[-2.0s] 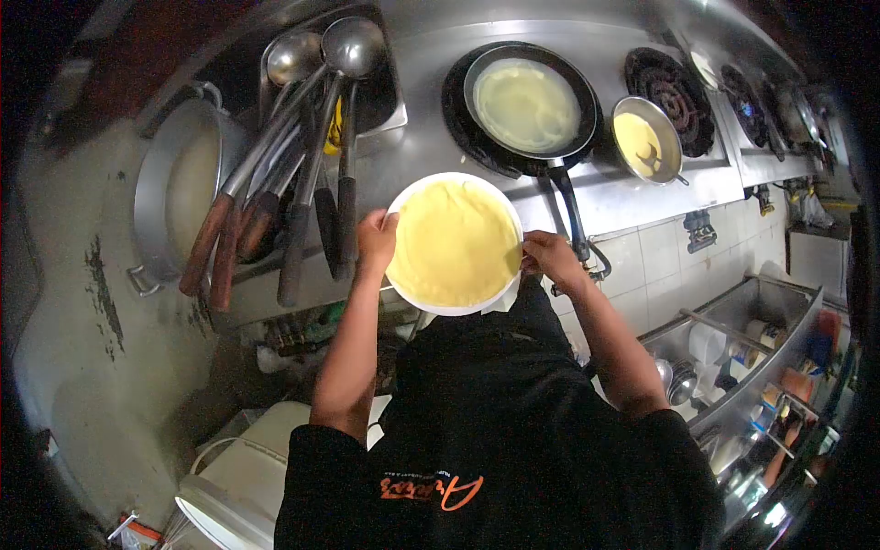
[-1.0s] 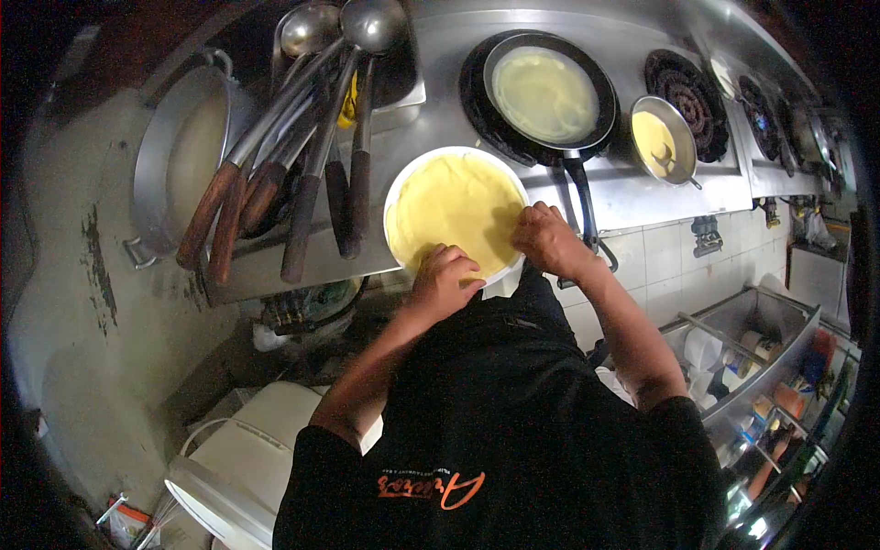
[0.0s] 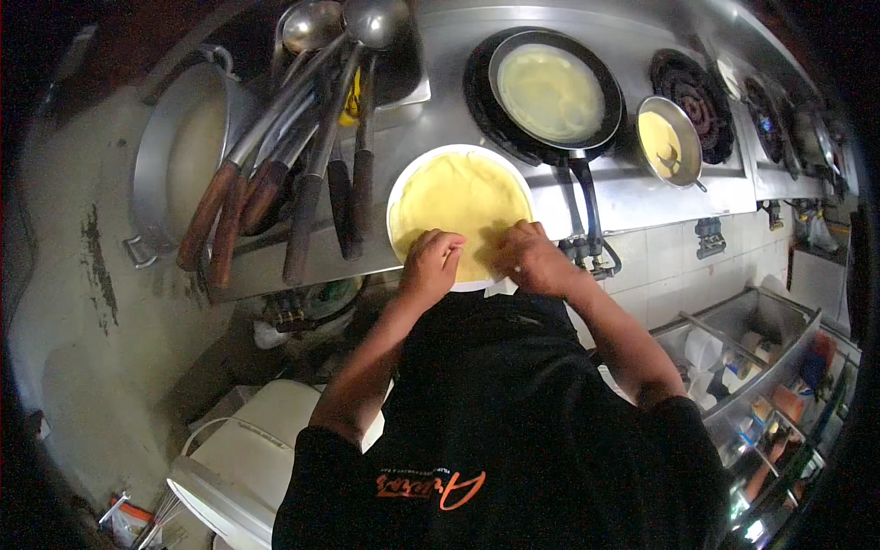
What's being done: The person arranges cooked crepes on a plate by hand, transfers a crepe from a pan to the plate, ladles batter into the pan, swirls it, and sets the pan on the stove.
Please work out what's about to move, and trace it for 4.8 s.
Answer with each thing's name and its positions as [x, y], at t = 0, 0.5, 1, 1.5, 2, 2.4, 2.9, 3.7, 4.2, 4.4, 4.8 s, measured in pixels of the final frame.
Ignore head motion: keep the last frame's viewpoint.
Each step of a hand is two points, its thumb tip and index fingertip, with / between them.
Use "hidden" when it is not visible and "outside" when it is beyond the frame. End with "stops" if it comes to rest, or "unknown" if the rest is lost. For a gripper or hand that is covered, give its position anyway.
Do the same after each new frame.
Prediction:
left hand: [459, 251]/[458, 244] [488, 266]/[484, 257] [496, 260]/[494, 256] [461, 263]/[460, 258] [499, 274]/[491, 265] [479, 259]/[478, 254] [417, 260]/[418, 255] [450, 264]/[447, 263] [419, 250]/[419, 235] [411, 246]/[414, 237] [407, 274]/[412, 260]
right hand: [509, 268]/[498, 260] [527, 245]/[521, 236] [519, 254]/[511, 235] [530, 257]/[523, 248] [526, 251]/[522, 246] [523, 260]/[518, 254] [501, 273]/[495, 265] [480, 277]/[477, 268] [471, 258]/[471, 255] [470, 264]/[469, 259] [471, 302]/[463, 277]

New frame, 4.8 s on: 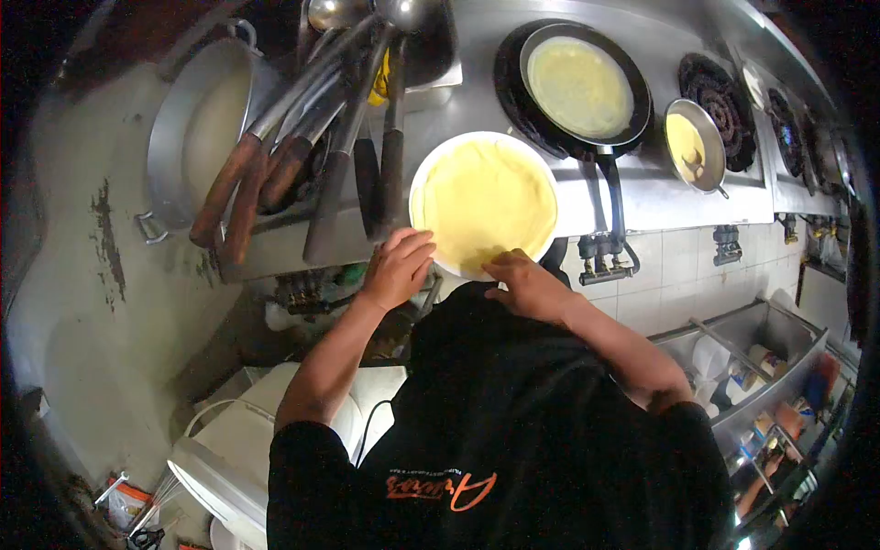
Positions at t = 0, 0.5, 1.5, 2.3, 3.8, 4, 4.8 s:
yellow crepe: [487, 208] [490, 209] [499, 213] [492, 226] [493, 226] [494, 225] [504, 230]
left hand: [428, 261]/[434, 247] [455, 296]/[459, 263] [449, 175]/[443, 165] [471, 170]/[469, 167] [467, 169]/[453, 149] [463, 172]/[448, 153] [504, 173]/[502, 167]
right hand: [492, 293]/[485, 267] [514, 298]/[510, 288] [545, 195]/[549, 193] [526, 164]/[519, 157] [502, 157]/[507, 151] [520, 150]/[528, 148] [552, 191]/[552, 185]

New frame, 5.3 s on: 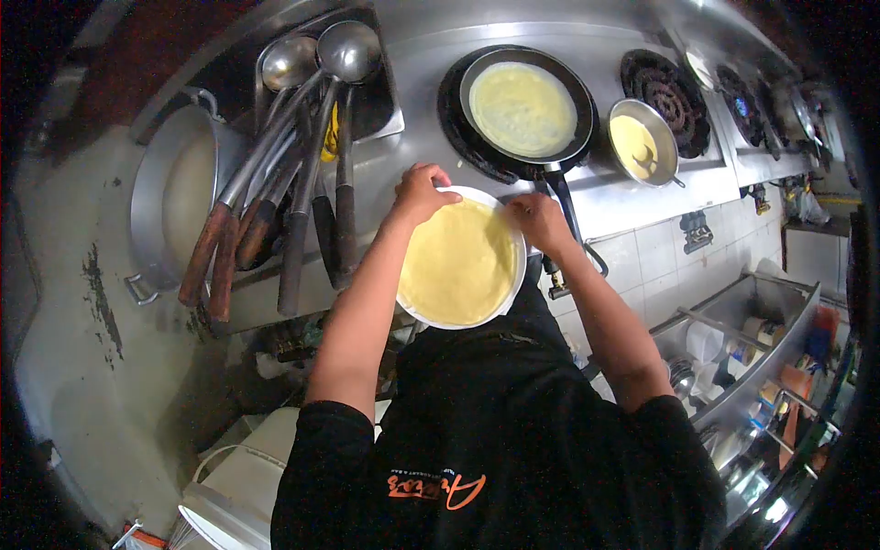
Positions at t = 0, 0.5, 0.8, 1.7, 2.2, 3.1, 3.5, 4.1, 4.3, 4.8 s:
left hand: [452, 194]/[444, 185] [438, 186]/[430, 180] [422, 188]/[416, 184] [413, 220]/[409, 216] [406, 241]/[399, 232] [403, 242]/[398, 241] [396, 234]/[385, 233] [384, 242]/[381, 239] [371, 254]/[374, 259] [431, 323]/[445, 318]
right hand: [512, 211]/[510, 207] [524, 240]/[523, 239] [524, 241]/[523, 243] [460, 223]/[454, 208] [424, 214]/[424, 212] [425, 210]/[424, 209] [423, 204]/[423, 199] [574, 213]/[580, 205] [570, 220]/[563, 221] [582, 205]/[581, 214]

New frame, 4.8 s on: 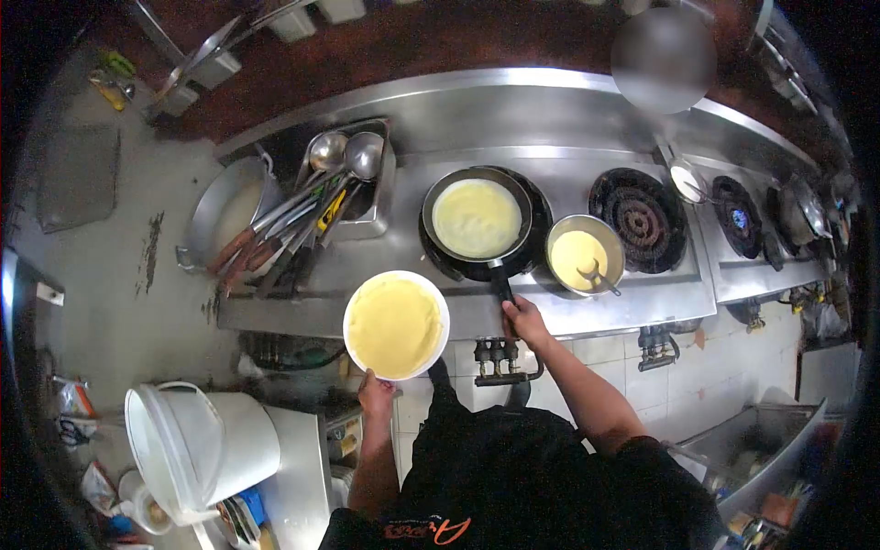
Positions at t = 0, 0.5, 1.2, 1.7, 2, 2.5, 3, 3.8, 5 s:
yellow crepe: [477, 219] [475, 214] [468, 217] [471, 227] [472, 229] [472, 229] [473, 232] [474, 239] [411, 284]
black frying pan: [477, 214] [475, 210] [469, 213] [472, 222] [472, 224] [472, 224] [474, 228] [473, 235] [411, 292]
left hand: [368, 369]/[380, 370] [370, 366]/[377, 366] [387, 393]/[388, 391] [417, 447]/[420, 445] [419, 449]/[420, 445] [412, 423]/[417, 426] [412, 426]/[413, 432] [415, 422]/[417, 429] [444, 263]/[431, 259]
right hand: [505, 303]/[505, 311] [503, 296]/[504, 301] [464, 300]/[468, 284] [475, 311]/[474, 302] [490, 307]/[478, 321] [500, 299]/[480, 315] [481, 315]/[479, 313] [482, 315]/[476, 320] [495, 418]/[486, 403]

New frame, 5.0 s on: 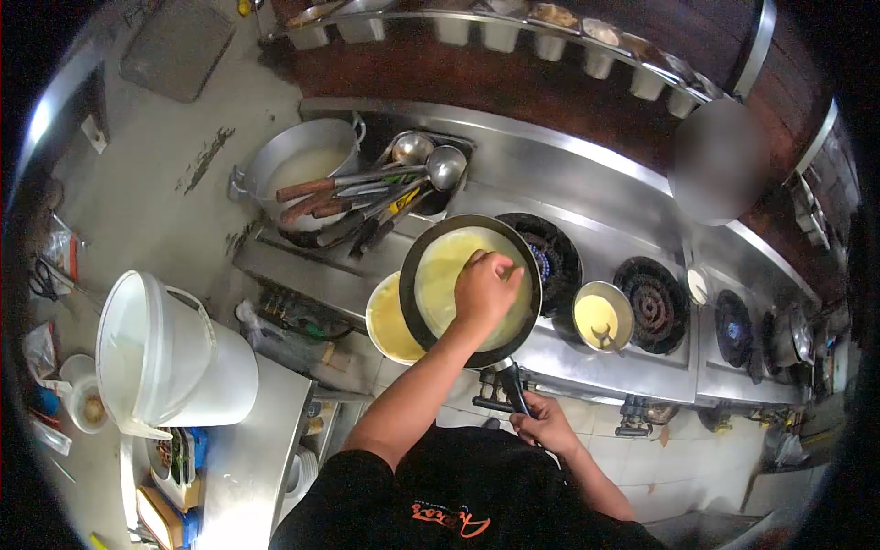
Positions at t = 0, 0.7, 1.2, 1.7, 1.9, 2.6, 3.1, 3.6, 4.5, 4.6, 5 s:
yellow crepe: [465, 286] [458, 288] [445, 285] [416, 316] stops
black frying pan: [470, 290] [459, 293] [445, 290] [504, 242] [533, 198] [530, 253] [533, 253] [533, 253] [532, 255] [530, 255] [542, 239]
small metal ladle: [602, 335] [602, 335] [602, 335] [602, 335] [602, 335] [601, 333] [621, 317] [603, 330] [612, 314] stops
left hand: [517, 272]/[506, 266] [483, 271]/[482, 273] [425, 290]/[423, 285] [455, 344]/[444, 333] [531, 317]/[535, 325] [518, 311]/[506, 306] [580, 329]/[581, 333] [583, 323]/[581, 330] [515, 314]/[511, 328] stops
right hand: [512, 420]/[506, 405] [505, 416]/[499, 394] [506, 406]/[505, 377] [529, 364]/[531, 344] [551, 320]/[551, 307] [613, 351]/[613, 358] [638, 343]/[640, 345] [617, 358]/[612, 361] [628, 351]/[622, 354] stops

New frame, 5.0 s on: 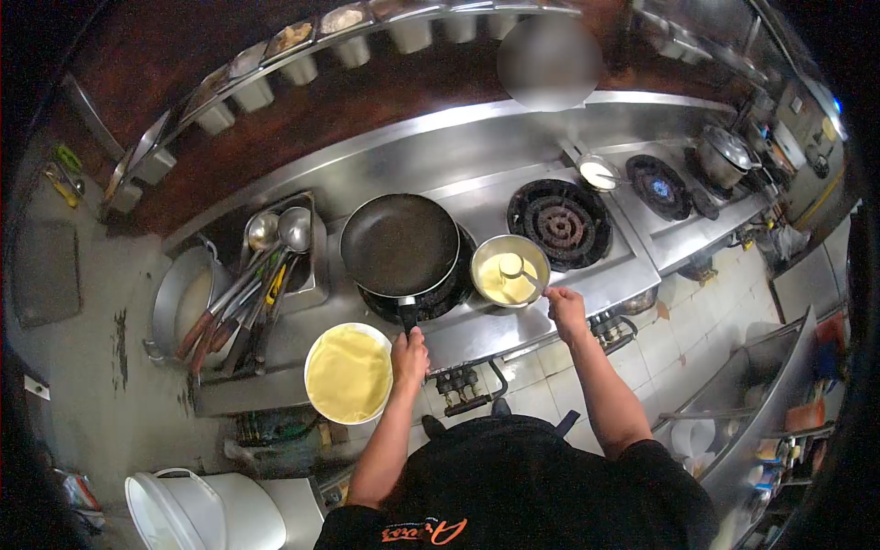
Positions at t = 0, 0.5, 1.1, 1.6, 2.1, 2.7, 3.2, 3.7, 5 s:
black frying pan: [400, 246] [412, 242] [416, 243] [435, 246] [445, 246] [436, 261] [428, 266] [412, 242] [402, 240]
small metal ladle: [512, 265] [516, 258] [519, 258] [501, 244] [485, 258] [469, 264] [487, 223] [526, 274] [522, 287]
left hand: [416, 327]/[421, 340] [425, 331]/[427, 344] [431, 333]/[431, 347] [447, 336]/[446, 351] [460, 338]/[458, 353] [454, 343]/[456, 356] [441, 333]/[445, 346] [441, 340]/[436, 355] [427, 347]/[418, 353]
right hand: [546, 289]/[545, 294] [553, 287]/[551, 292] [558, 287]/[555, 291] [549, 275]/[546, 280] [525, 284]/[526, 288] [516, 290]/[516, 292] [528, 260]/[522, 262] [552, 294]/[554, 299] [549, 291]/[550, 300]

